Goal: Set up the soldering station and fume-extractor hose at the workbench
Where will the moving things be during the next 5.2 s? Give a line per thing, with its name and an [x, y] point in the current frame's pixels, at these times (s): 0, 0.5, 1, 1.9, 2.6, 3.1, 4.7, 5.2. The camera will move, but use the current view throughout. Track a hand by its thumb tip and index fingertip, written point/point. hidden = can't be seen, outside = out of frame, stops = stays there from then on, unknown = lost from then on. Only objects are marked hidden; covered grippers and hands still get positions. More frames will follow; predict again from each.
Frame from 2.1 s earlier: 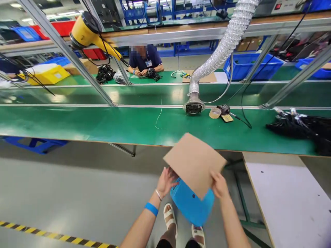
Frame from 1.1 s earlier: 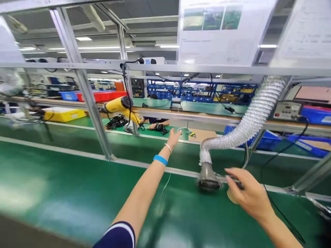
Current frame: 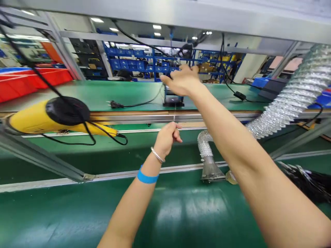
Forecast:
silver fume-extractor hose: [282, 107] [282, 107] [282, 107] [282, 107] [256, 110] [250, 105] [234, 110] [235, 108]
black soldering iron stand with iron and sponge: [243, 173] [243, 173] [243, 173] [236, 176] [296, 155] [298, 102] [277, 94] [277, 94]
small round tin: [231, 178] [231, 178] [231, 178] [231, 178] [231, 178] [231, 178] [256, 103] [252, 96]
left hand: [175, 124]/[181, 128] [172, 113]/[173, 117] [175, 133]/[171, 137] [236, 182]/[230, 183] [255, 123]/[232, 111] [252, 127]/[234, 111] [271, 109]/[263, 102] unknown

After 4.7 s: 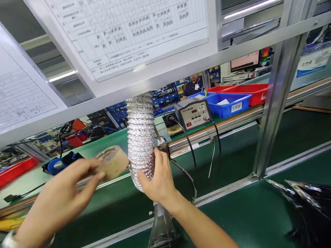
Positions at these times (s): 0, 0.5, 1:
silver fume-extractor hose: [142, 155] [145, 151] [149, 146]
small round tin: [112, 163] [144, 139] [163, 124]
right hand: [142, 170]/[154, 148] [162, 191]/[167, 163] outside

